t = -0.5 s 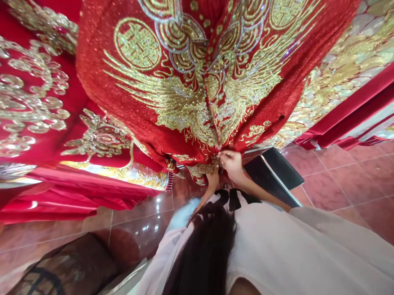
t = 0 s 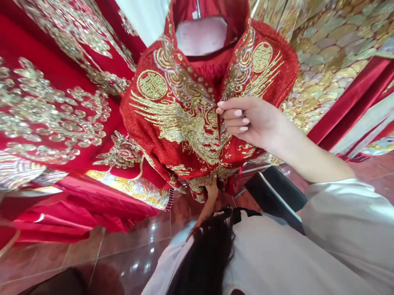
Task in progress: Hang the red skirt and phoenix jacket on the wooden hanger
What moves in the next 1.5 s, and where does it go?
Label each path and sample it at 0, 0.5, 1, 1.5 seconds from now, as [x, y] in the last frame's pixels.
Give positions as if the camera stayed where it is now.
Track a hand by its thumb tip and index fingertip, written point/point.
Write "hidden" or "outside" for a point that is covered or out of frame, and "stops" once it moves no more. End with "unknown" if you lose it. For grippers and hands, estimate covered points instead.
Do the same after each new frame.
left hand: [219, 173]/[216, 172] [201, 173]/[195, 165] [155, 37]/[136, 65] [155, 72]/[149, 94]
right hand: [217, 109]/[219, 112] [268, 55]/[271, 29] [264, 32]/[268, 62] [260, 38]/[256, 50]

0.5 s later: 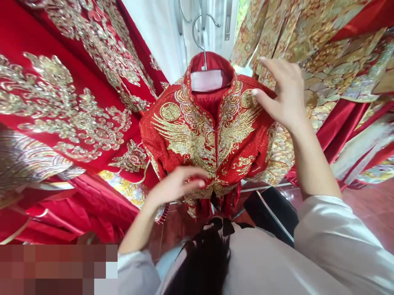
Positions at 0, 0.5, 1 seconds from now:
left hand: [197, 183]/[192, 175] [173, 79]/[157, 95] [170, 100]/[162, 114]
right hand: [253, 94]/[255, 79] [251, 80]/[256, 97] [249, 82]/[248, 88]

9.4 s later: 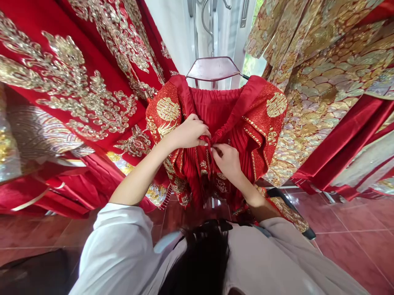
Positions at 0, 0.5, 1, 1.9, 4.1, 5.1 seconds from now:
red pleated skirt with gold emblems: [212, 152] [214, 149] [213, 146] [215, 149] [215, 179] [215, 160]
left hand: [205, 143]/[206, 143] [204, 142]/[209, 146] [192, 138]/[198, 143] [156, 95]/[154, 96] [164, 149]/[162, 150] [142, 104]/[139, 104]
right hand: [213, 150]/[210, 150] [210, 148]/[208, 152] [218, 176]/[220, 183] [286, 82]/[279, 97] [269, 134]/[263, 130] unknown

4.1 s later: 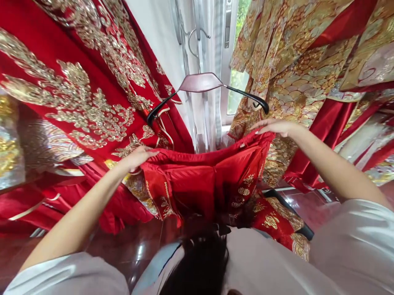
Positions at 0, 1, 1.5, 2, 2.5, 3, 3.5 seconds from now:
red pleated skirt with gold emblems: [209, 180] [208, 163] [210, 157] [218, 159] [219, 146] [205, 146] [200, 147]
wooden hanger with metal hook: [201, 82] [201, 82] [201, 82] [195, 83] [194, 83] [210, 80] [200, 83]
left hand: [159, 155]/[157, 156] [138, 114]/[135, 115] [182, 125]/[184, 118] [236, 78]/[226, 82] [235, 82]/[222, 80] [213, 87]/[218, 70] [169, 98]/[165, 109]

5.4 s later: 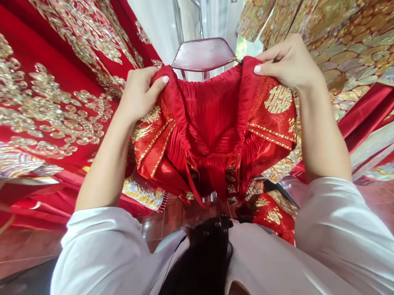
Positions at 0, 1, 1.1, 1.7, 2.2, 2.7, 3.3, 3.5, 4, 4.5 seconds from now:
red pleated skirt with gold emblems: [212, 139] [211, 138] [208, 136] [206, 129] [208, 131] [208, 132] [208, 134] [208, 133] [210, 129] [210, 132]
left hand: [169, 75]/[156, 90] [194, 162]/[194, 161] [198, 165]/[198, 164] [211, 173]/[212, 174] [210, 194]/[212, 193] unknown

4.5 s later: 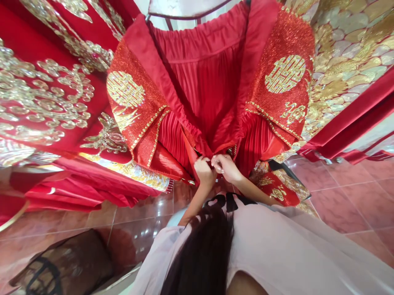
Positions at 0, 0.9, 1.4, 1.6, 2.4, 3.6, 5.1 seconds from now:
red pleated skirt with gold emblems: [211, 111] [208, 113] [211, 115] [209, 114] [209, 116] [209, 119] [204, 121]
left hand: [212, 160]/[208, 160] [212, 157]/[212, 160] [214, 162]/[215, 164] [205, 158]/[208, 154] [214, 157]/[219, 161] [191, 146]/[190, 147] [105, 81]/[105, 85]
right hand: [215, 158]/[214, 164] [208, 137]/[207, 148] [209, 142]/[210, 150] [208, 155]/[210, 162] [207, 152]/[206, 154] [205, 155]/[208, 163] [277, 79]/[276, 85]

